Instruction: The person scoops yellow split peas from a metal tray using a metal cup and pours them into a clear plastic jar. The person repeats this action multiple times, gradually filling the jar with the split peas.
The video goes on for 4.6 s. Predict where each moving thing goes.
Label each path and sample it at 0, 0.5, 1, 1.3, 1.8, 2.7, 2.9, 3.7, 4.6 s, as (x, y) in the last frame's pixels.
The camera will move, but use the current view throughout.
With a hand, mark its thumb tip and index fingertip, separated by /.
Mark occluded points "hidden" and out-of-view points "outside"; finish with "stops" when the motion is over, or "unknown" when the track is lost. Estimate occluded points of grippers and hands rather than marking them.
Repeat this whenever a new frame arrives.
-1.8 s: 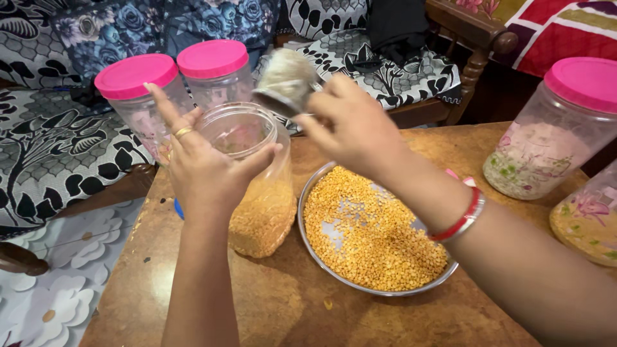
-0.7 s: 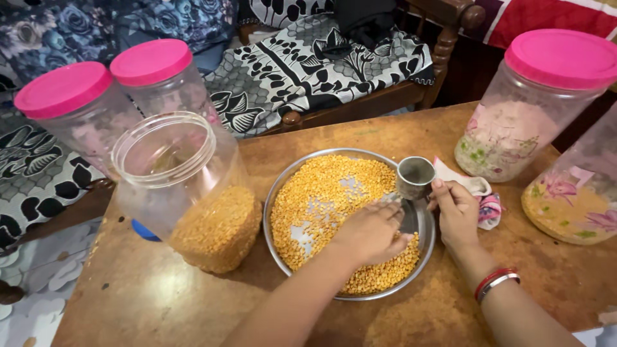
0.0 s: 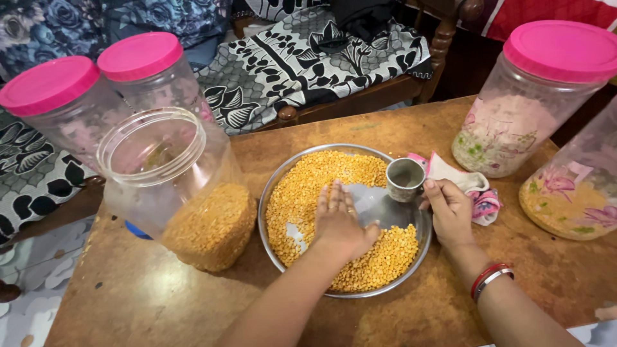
small metal cup: (405, 179) (376, 194) (366, 209) (352, 201) (348, 198) stops
yellow split peas: (313, 207) (347, 240) (339, 247) (338, 248) (336, 247) (332, 238) (331, 233) (326, 229) (364, 169)
left hand: (375, 222)/(347, 190) (346, 225)/(321, 191) (302, 214)/(285, 187) (299, 198)/(293, 176) (302, 191)/(304, 188) (296, 195)/(307, 198) (301, 195)/(315, 198) (289, 205)/(322, 199) (326, 145)/(358, 143)
right hand: (429, 184)/(421, 192) (407, 195)/(398, 203) (394, 209)/(392, 211) (384, 197)/(391, 192) (381, 215)/(392, 208) (380, 223)/(373, 213) (369, 219)/(363, 208) (349, 209)/(338, 206) (386, 146)/(378, 149)

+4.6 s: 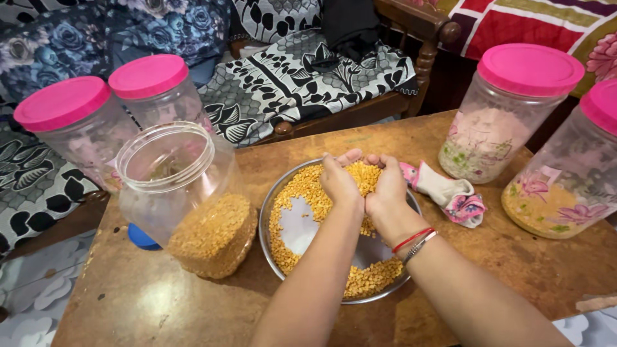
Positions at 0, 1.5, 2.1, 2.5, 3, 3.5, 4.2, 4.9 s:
yellow split peas: (363, 177) (336, 237) (340, 232) (337, 241) (351, 192) (356, 181) (329, 262) (329, 262)
left hand: (327, 156)/(357, 154) (327, 184)/(337, 194) (322, 201)/(348, 209) (309, 217)/(336, 212) (317, 168)/(345, 161) (326, 151)/(351, 149) (327, 179)/(335, 171) (307, 195)/(317, 192)
right hand: (382, 155)/(376, 159) (393, 201)/(385, 196) (371, 219)/(355, 209) (362, 221)/(351, 214) (373, 171)/(364, 167) (378, 156)/(365, 153) (389, 182)/(385, 177) (368, 202)/(367, 220)

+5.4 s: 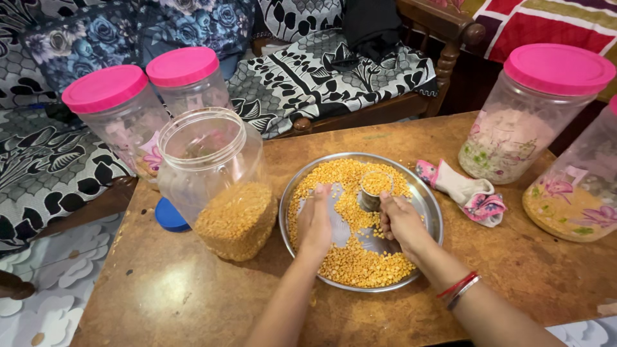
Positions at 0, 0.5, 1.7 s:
small metal cup: (375, 189) (342, 138) (208, 98)
left hand: (318, 188)/(328, 184) (222, 125)/(199, 96) (245, 167)/(127, 119)
right hand: (384, 194)/(386, 213) (374, 134)/(377, 159) (231, 110)/(257, 124)

